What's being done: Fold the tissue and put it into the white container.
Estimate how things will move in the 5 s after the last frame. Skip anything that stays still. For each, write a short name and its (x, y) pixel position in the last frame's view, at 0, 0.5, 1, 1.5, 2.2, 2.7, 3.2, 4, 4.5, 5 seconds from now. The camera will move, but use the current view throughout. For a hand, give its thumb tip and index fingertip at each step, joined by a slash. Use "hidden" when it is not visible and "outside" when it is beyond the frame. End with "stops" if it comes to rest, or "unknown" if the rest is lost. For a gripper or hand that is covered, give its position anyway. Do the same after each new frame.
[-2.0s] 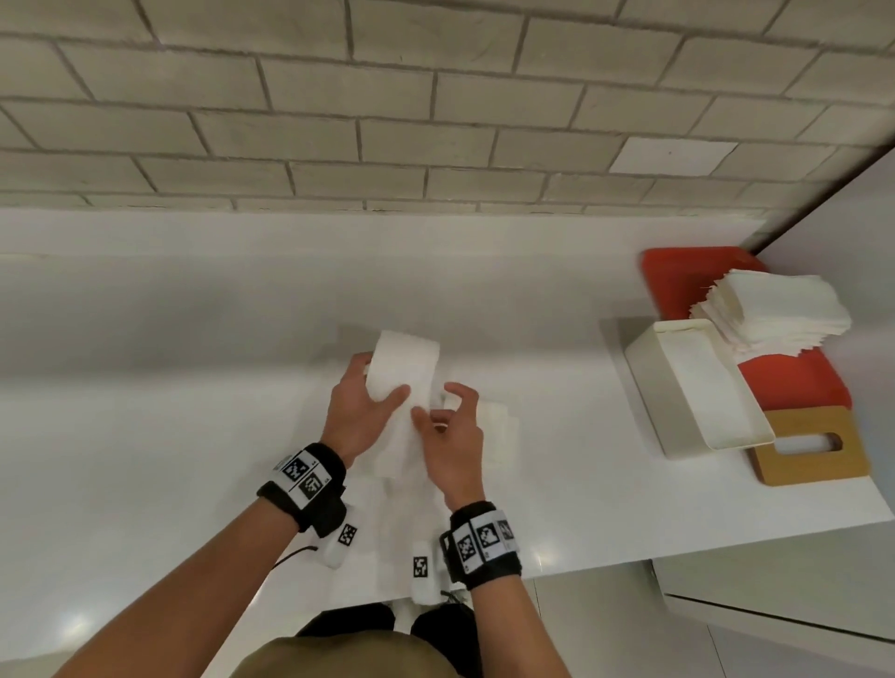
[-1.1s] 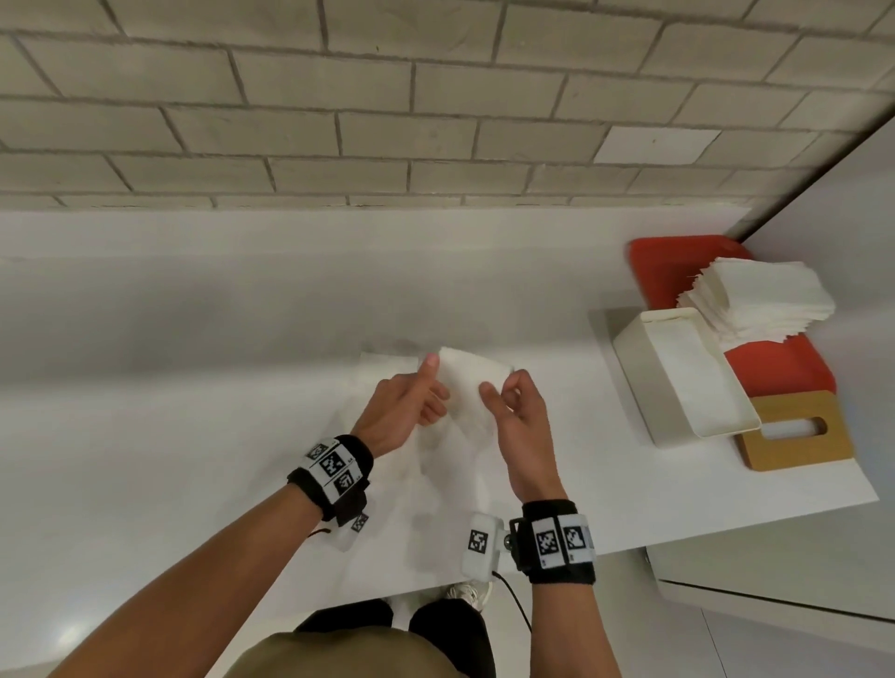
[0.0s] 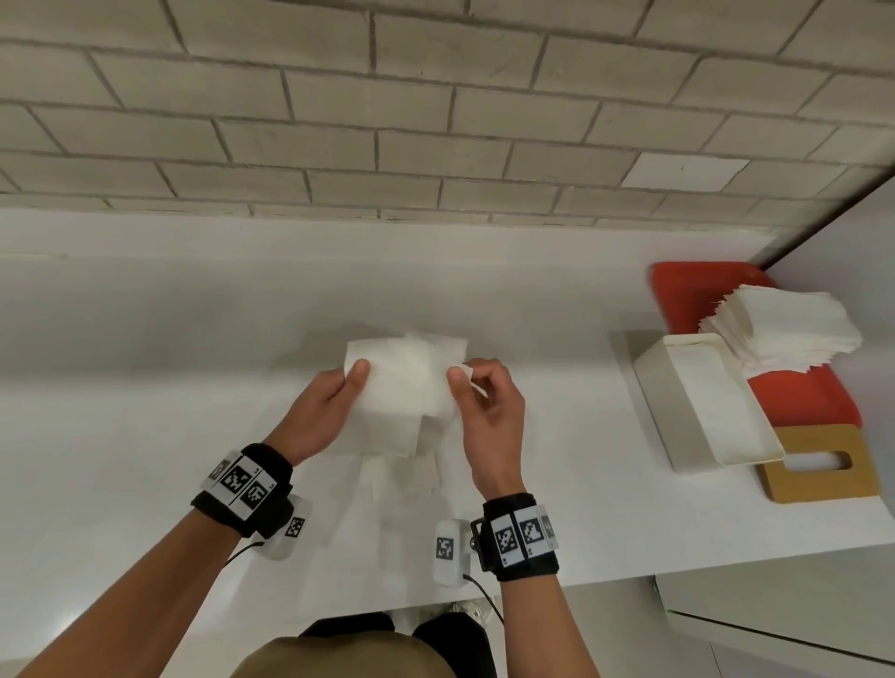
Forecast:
folded white tissues: (406, 391) (302, 361) (362, 393) (409, 420) (422, 397) (422, 397) (421, 391) (740, 400) (737, 390) (737, 389)
left hand: (365, 360)/(358, 407) (277, 329)/(282, 312) (341, 366)/(347, 348) (375, 392)/(370, 387) (397, 342)/(417, 362) (416, 362)/(404, 386) (408, 411)/(386, 392) (713, 381)/(705, 371) (721, 410)/(710, 393) (707, 374)/(701, 372)
right hand: (455, 373)/(463, 388) (451, 358)/(447, 364) (401, 369)/(411, 374) (438, 409)/(445, 412) (450, 384)/(451, 380) (475, 377)/(460, 393) (424, 413)/(445, 417) (781, 408)/(782, 401) (764, 381)/(759, 375) (762, 376)/(757, 373)

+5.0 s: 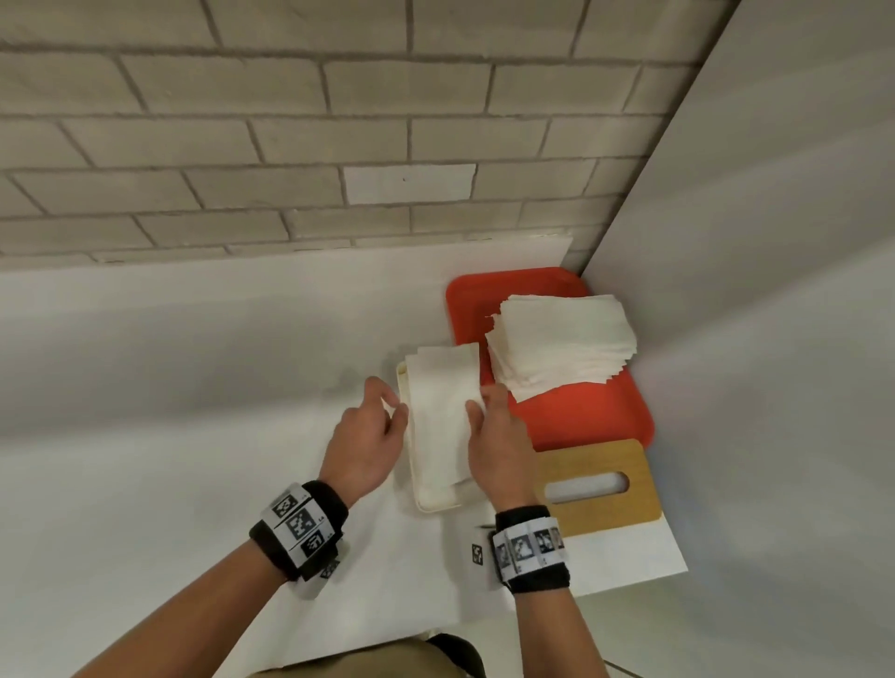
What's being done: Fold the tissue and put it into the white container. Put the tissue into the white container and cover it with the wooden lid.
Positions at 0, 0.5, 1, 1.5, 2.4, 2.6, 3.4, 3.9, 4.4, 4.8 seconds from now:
folded white tissues: (443, 419) (448, 430) (455, 450) (455, 450) (455, 450) (455, 450) hidden hidden hidden hidden
bunch of white tissues: hidden hidden hidden hidden (571, 279) (583, 275) (457, 414) (434, 427) (435, 432) (454, 437)
left hand: (401, 406)/(392, 405) (432, 399)/(444, 397) (425, 448)/(465, 403) (447, 401)/(459, 378) (489, 385)/(498, 384) (508, 366)/(510, 358) (431, 406)/(434, 386) (438, 381)/(459, 395) (400, 399)/(385, 363) (441, 432)/(457, 382)
right hand: (476, 401)/(481, 396) (475, 426)/(486, 411) (428, 504)/(427, 454) (511, 428)/(509, 412) (586, 304)/(577, 275) (587, 300)/(591, 274) (462, 415)/(486, 386) (450, 399)/(446, 391) (472, 440)/(471, 408) (450, 491)/(421, 446)

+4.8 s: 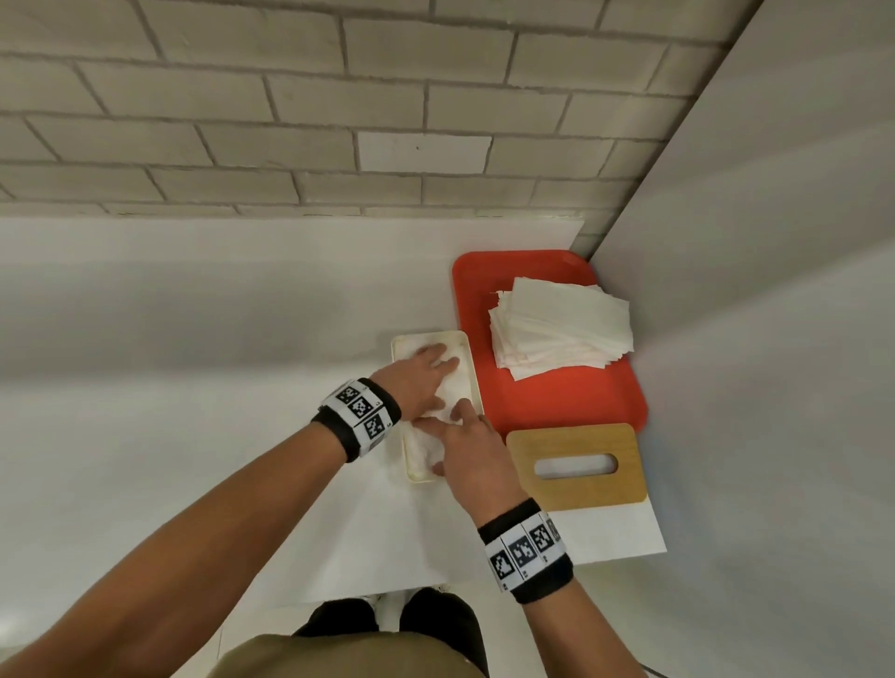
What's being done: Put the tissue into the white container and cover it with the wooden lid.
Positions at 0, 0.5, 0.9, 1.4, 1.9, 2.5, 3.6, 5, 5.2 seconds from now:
bunch of white tissues: hidden hidden hidden (560, 271) (435, 406) (435, 404) (453, 423) (453, 423) hidden
bunch of white tissues: hidden hidden hidden hidden hidden hidden hidden (485, 343) (441, 387)
left hand: (439, 402)/(457, 356) (439, 477)/(452, 368) (449, 476)/(451, 369) (468, 407)/(456, 362) (418, 358)/(402, 358) (403, 372)/(406, 364) (432, 477)/(452, 364) (473, 336)/(479, 329) (437, 372)/(415, 365)
right hand: (443, 459)/(418, 414) (545, 363)/(536, 355) (555, 348)/(568, 316) (577, 307)/(581, 287) (419, 377)/(436, 380) (457, 424)/(464, 402) (565, 352)/(555, 333) (488, 330)/(496, 327) (470, 374)/(457, 352)

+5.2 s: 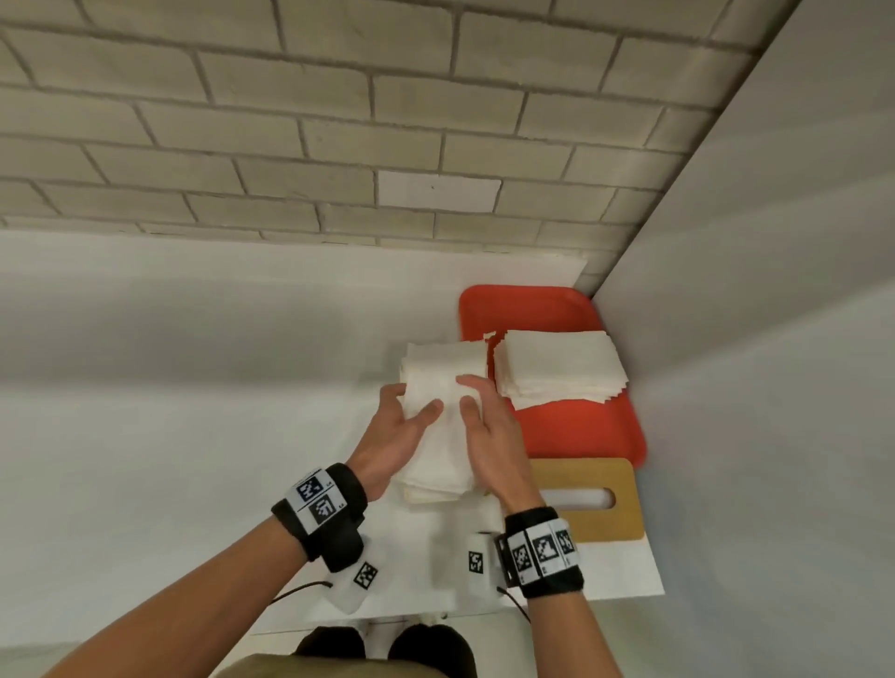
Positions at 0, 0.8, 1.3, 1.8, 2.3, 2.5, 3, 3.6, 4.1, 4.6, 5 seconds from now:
bunch of white tissues: (442, 412) (456, 367) (440, 424) (434, 415) (447, 433) (447, 433) (447, 433) (447, 433) hidden hidden hidden
wooden lid with slot: (576, 499) (576, 499) (576, 499) (576, 499) (576, 499) (576, 499) (576, 501) (526, 439) (445, 427) (440, 419) (435, 425)
left hand: (438, 394)/(417, 387) (459, 391)/(457, 353) (429, 402)/(400, 360) (450, 408)/(463, 390) (480, 430)/(462, 378) (480, 431)/(465, 392) (451, 498)/(466, 386) (449, 506)/(453, 391) (364, 412)/(384, 398) (443, 380)/(441, 352) (454, 387)/(449, 352)
right hand: (470, 398)/(458, 377) (459, 404)/(493, 355) (468, 440)/(485, 402) (428, 452)/(438, 428) (415, 500)/(411, 486) (434, 508)/(412, 507) (559, 555)/(543, 508) (492, 466)/(516, 425) (390, 427)/(422, 413) (388, 457)/(480, 412) (388, 435)/(476, 420)

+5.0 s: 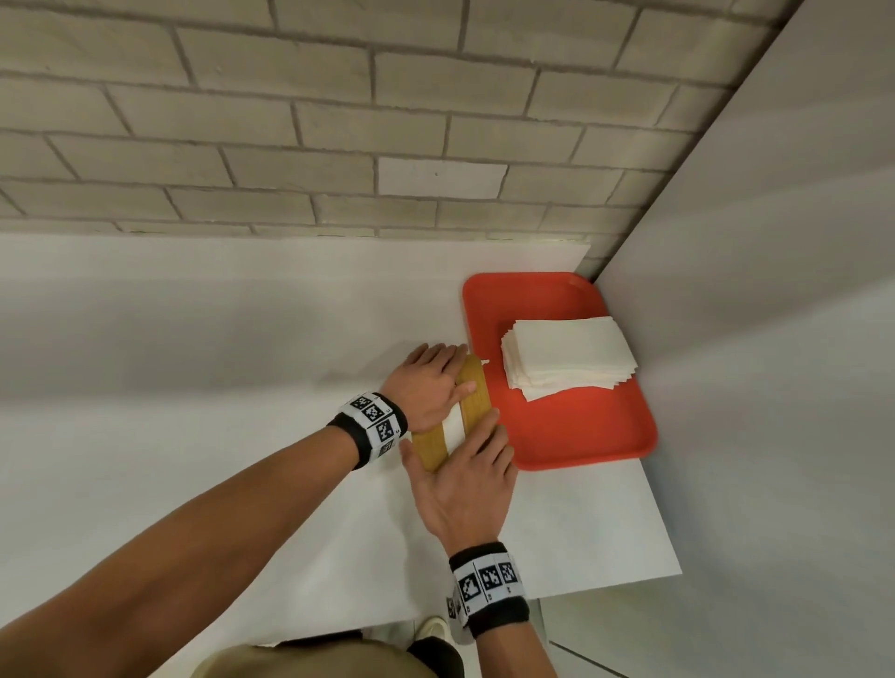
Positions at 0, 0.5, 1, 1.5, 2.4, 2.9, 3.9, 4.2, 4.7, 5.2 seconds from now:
left hand: (471, 383)/(462, 347) (498, 496)/(430, 386) (485, 501)/(428, 374) (490, 507)/(422, 380) (487, 504)/(420, 383) (487, 503)/(420, 383) (488, 506)/(422, 380) (487, 504)/(428, 379) (485, 502)/(444, 400) (459, 446)/(447, 439)
right hand: (411, 439)/(496, 417) (463, 380)/(469, 382) (456, 391)/(457, 360) (447, 437)/(447, 396) (443, 428)/(450, 423) (439, 429)/(446, 424) (457, 439)/(443, 426) (463, 406)/(441, 415) (466, 380)/(445, 396) (468, 370)/(454, 385)

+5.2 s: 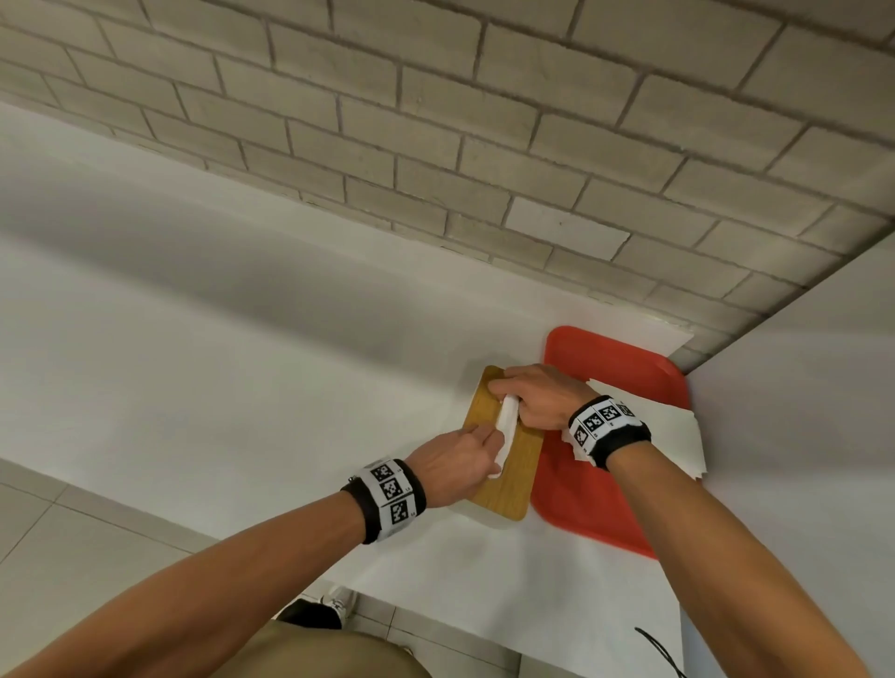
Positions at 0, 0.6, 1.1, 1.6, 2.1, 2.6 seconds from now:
left hand: (495, 464)/(486, 453) (489, 485)/(486, 467) (475, 466)/(482, 467) (491, 474)/(480, 458) (496, 465)/(501, 452) (501, 449)/(498, 442)
right hand: (528, 400)/(510, 408) (518, 383)/(524, 384) (512, 385)/(530, 407) (512, 403)/(525, 413) (516, 378)/(526, 408) (524, 371)/(530, 405)

